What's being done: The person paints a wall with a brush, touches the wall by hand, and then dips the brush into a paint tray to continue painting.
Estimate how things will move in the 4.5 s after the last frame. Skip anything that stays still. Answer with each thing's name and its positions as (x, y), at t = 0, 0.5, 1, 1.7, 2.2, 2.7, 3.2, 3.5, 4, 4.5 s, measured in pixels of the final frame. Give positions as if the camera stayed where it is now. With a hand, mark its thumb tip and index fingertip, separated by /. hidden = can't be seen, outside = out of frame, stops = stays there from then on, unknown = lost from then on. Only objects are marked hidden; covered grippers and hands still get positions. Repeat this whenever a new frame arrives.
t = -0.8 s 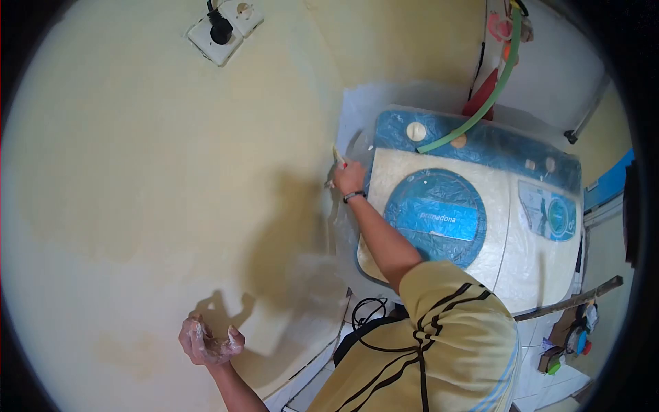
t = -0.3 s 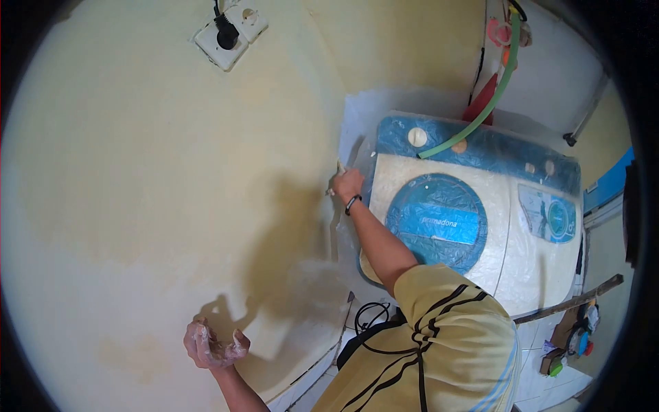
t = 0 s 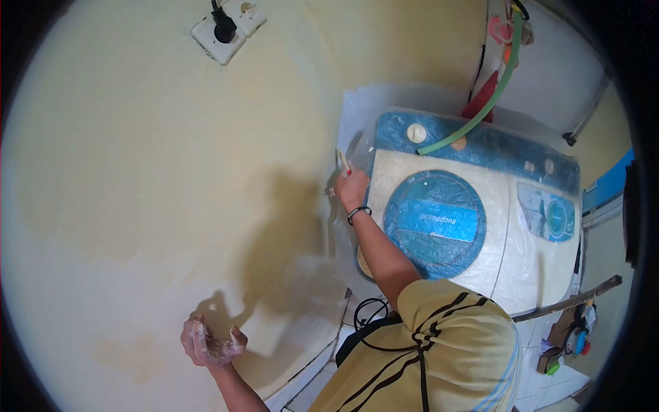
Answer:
small paintbrush: (344, 163) (361, 156) (350, 123) (341, 128) (345, 117) (344, 105) (344, 109) (359, 109) (347, 101) (346, 97)
right hand: (344, 169)/(345, 164) (361, 162)/(359, 159) (348, 125)/(347, 127) (342, 132)/(342, 131) (345, 121)/(345, 123) (347, 106)/(348, 105) (343, 114)/(342, 115) (359, 113)/(357, 111) (349, 102)/(347, 105) (348, 95)/(348, 99)

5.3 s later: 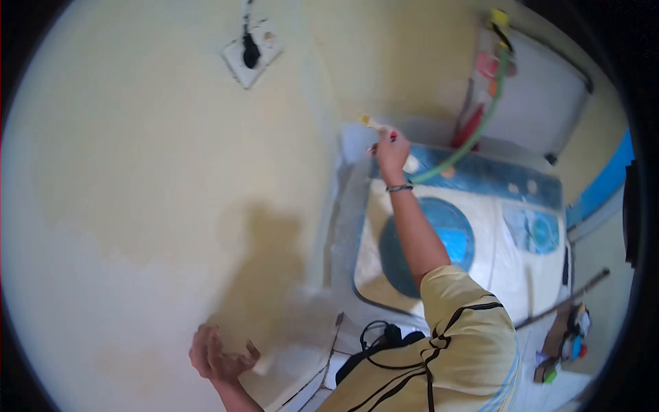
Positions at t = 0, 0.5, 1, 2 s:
small paintbrush: (377, 127) (462, 347) (478, 353) (490, 356)
left hand: (244, 340)/(211, 331) (223, 345)/(206, 333) unknown
right hand: (383, 130)/(379, 137) (471, 353)/(466, 348) unknown

